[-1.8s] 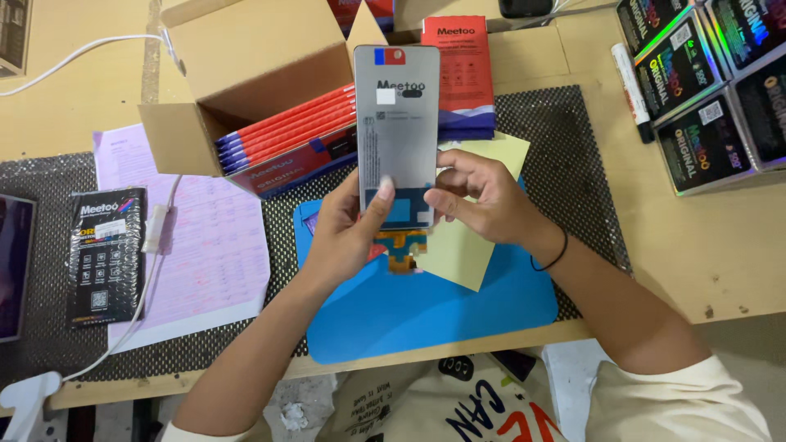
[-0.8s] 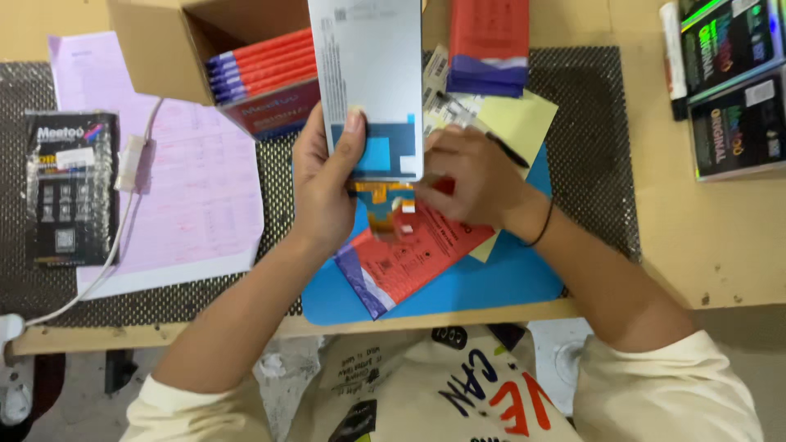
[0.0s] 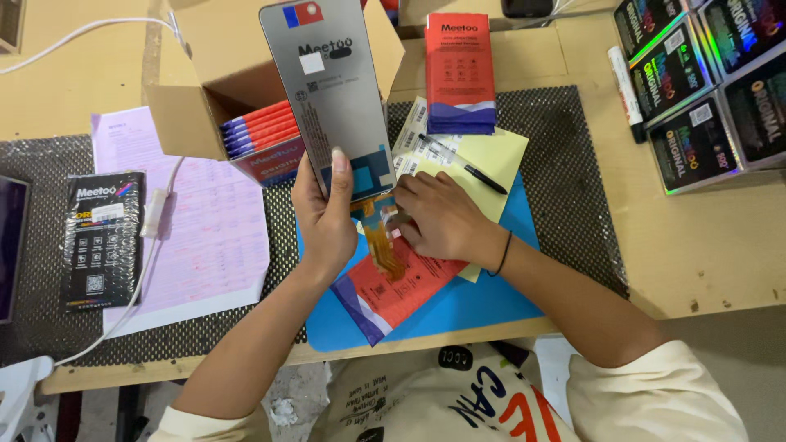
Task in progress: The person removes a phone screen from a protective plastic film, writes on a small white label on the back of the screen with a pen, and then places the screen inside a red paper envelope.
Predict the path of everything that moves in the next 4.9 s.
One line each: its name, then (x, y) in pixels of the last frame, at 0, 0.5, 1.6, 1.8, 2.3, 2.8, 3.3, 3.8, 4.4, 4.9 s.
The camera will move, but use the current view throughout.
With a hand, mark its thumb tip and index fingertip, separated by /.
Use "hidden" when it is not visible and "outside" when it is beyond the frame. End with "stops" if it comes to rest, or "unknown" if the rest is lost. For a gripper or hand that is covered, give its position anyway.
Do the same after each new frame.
gray phone screen with orange flex cable: (328, 98) (339, 106) (350, 109) (366, 118) (429, 156) (429, 157) (405, 185) (378, 169) (379, 173) (392, 185)
black and clear pen: (464, 165) (464, 165) (464, 165) (464, 165) hidden hidden hidden (449, 158) (527, 154) (508, 206)
small white barcode label: hidden hidden hidden hidden (432, 167) (434, 165) (412, 185) (390, 169) (392, 173) (407, 185)
left hand: (335, 160)/(346, 147) (339, 163)/(352, 154) (363, 165)/(372, 188) (374, 170)/(383, 190) (426, 204)/(430, 213) (427, 214)/(433, 222) (407, 176)/(409, 171) (376, 163)/(379, 150) (384, 172)/(382, 155) (391, 188)/(390, 162)
right hand: (403, 229)/(402, 208) (400, 232)/(395, 205) (416, 181)/(408, 170) (464, 118)/(463, 117) (443, 166)/(448, 157) (447, 152)/(458, 132) (455, 150)/(435, 177) (476, 177)/(480, 171) (479, 146)/(499, 153) (428, 197)/(449, 195)

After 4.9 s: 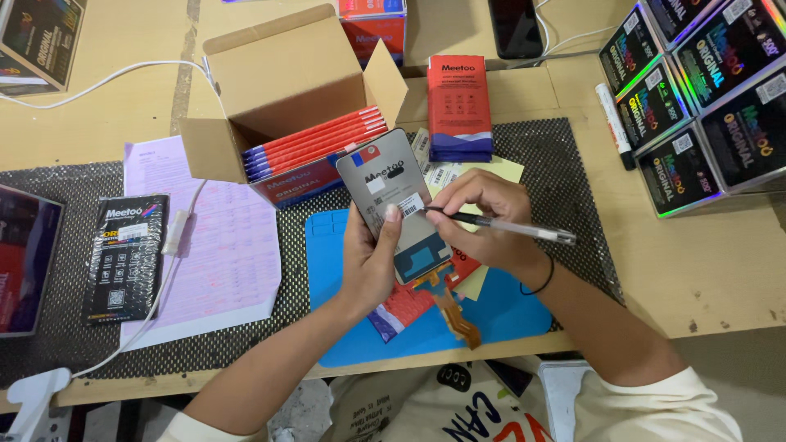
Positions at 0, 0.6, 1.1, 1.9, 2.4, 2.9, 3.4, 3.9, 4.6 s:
gray phone screen with orange flex cable: (395, 205) (401, 209) (398, 207) (399, 206) (398, 207) (399, 209) (399, 211) (413, 221) (500, 131)
red Meetoo envelope: (415, 289) (415, 289) (415, 289) (415, 289) (415, 289) (415, 289) (415, 289) (415, 289) (432, 275)
black and clear pen: (501, 225) (502, 243) (498, 245) (500, 252) (499, 252) (499, 260) (540, 205) (513, 199) (477, 192)
small white barcode label: (409, 205) (413, 213) (410, 212) (411, 214) (411, 214) (411, 216) (413, 213) (424, 222) (507, 129)
left hand: (395, 208)/(394, 185) (409, 226)/(404, 205) (408, 228)/(401, 207) (407, 226)/(399, 209) (406, 226)/(398, 208) (408, 223)/(399, 208) (396, 212)/(406, 195) (412, 218)/(425, 210) (445, 271)/(433, 201)
right hand: (427, 216)/(447, 215) (437, 200)/(457, 228) (436, 198)/(453, 227) (442, 199)/(457, 229) (441, 201)/(459, 230) (444, 204)/(461, 238) (487, 171)/(500, 196) (462, 194)/(469, 172) (538, 106)/(565, 69)

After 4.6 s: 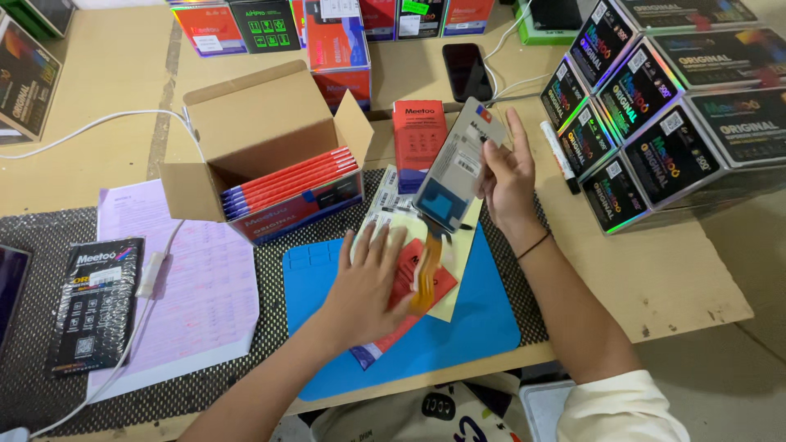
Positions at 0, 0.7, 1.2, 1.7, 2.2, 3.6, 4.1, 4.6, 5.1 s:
gray phone screen with orange flex cable: hidden hidden hidden hidden hidden (421, 189) (429, 185) (446, 205) (397, 199)
red Meetoo envelope: (403, 295) (383, 240) (368, 235) (357, 209) (288, 154) (277, 152) stops
red Meetoo envelope: (419, 140) (419, 140) (419, 140) (419, 140) (426, 140) (383, 228) (382, 225) (370, 241) (351, 251)
left hand: (418, 295)/(404, 230) (411, 266)/(383, 206) (397, 251)/(370, 197) (350, 219)/(349, 194) (284, 178)/(290, 157) (396, 253)/(369, 194) (390, 254)/(376, 192) (395, 257)/(400, 219) (369, 238)/(378, 224)
right hand: (491, 142)/(511, 111) (510, 142)/(534, 114) (400, 227)/(392, 197) (441, 186)/(427, 157) (434, 168)/(438, 153) (459, 226)/(429, 200) (435, 184)/(437, 204) (490, 152)/(472, 156) (411, 219)/(408, 233)

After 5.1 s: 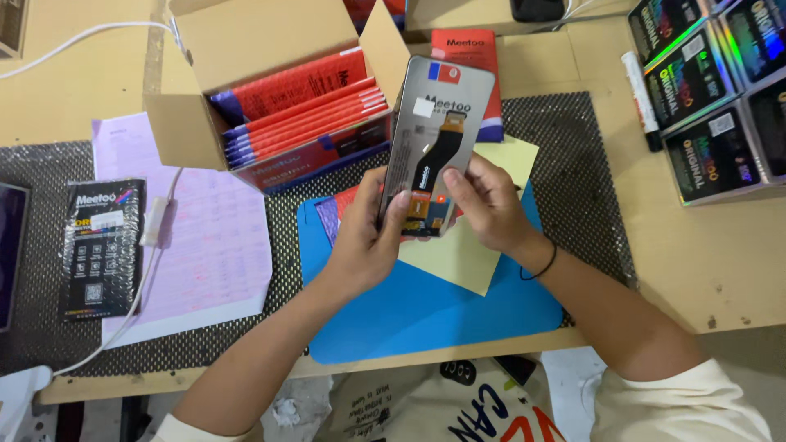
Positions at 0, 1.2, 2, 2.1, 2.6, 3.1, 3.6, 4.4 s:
gray phone screen with orange flex cable: (435, 147) (424, 139) (427, 124) (423, 124) (408, 121) (373, 124) (402, 128) (454, 121)
left hand: (398, 197)/(410, 178) (432, 220)/(418, 171) (435, 201)/(423, 149) (432, 201)/(418, 148) (417, 196)/(410, 149) (402, 186)/(372, 130) (432, 215)/(402, 148) (451, 229)/(458, 219)
right hand: (451, 174)/(445, 190) (428, 184)/(441, 138) (440, 170)/(486, 82) (435, 167)/(442, 159) (437, 201)/(442, 200) (421, 283)/(412, 257) (482, 157)/(480, 99) (462, 175)/(462, 162)

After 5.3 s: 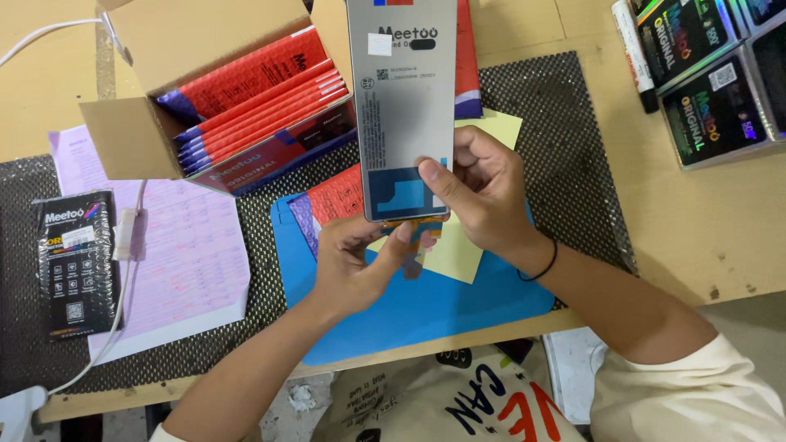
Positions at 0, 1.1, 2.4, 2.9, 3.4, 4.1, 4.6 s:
gray phone screen with orange flex cable: (404, 101) (463, 66) (443, 106) (402, 120) (401, 127) (441, 125) (434, 144)
left hand: (412, 234)/(428, 217) (434, 243)/(444, 223) (441, 296)/(454, 280) (431, 261)/(436, 253) (423, 250)/(425, 243) (406, 251)/(435, 248) (421, 253)/(435, 253)
right hand: (426, 164)/(423, 152) (475, 113)/(477, 99) (457, 112)/(459, 96) (419, 157)/(409, 128) (425, 165)/(413, 127) (462, 199)/(447, 195) (431, 220)/(419, 178)

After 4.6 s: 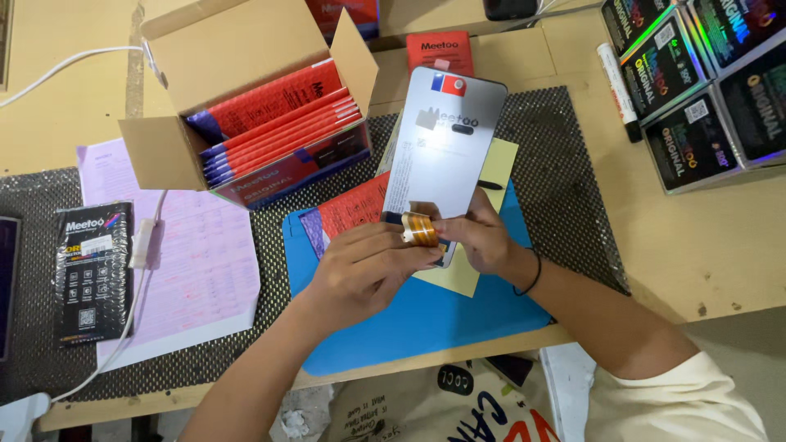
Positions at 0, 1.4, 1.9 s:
gray phone screen with orange flex cable: (442, 162) (445, 150) (423, 190)
left hand: (431, 259)/(444, 258) (431, 246)/(443, 225) (379, 212)/(365, 147)
right hand: (437, 233)/(427, 194) (453, 205)/(427, 180) (417, 245)/(399, 204)

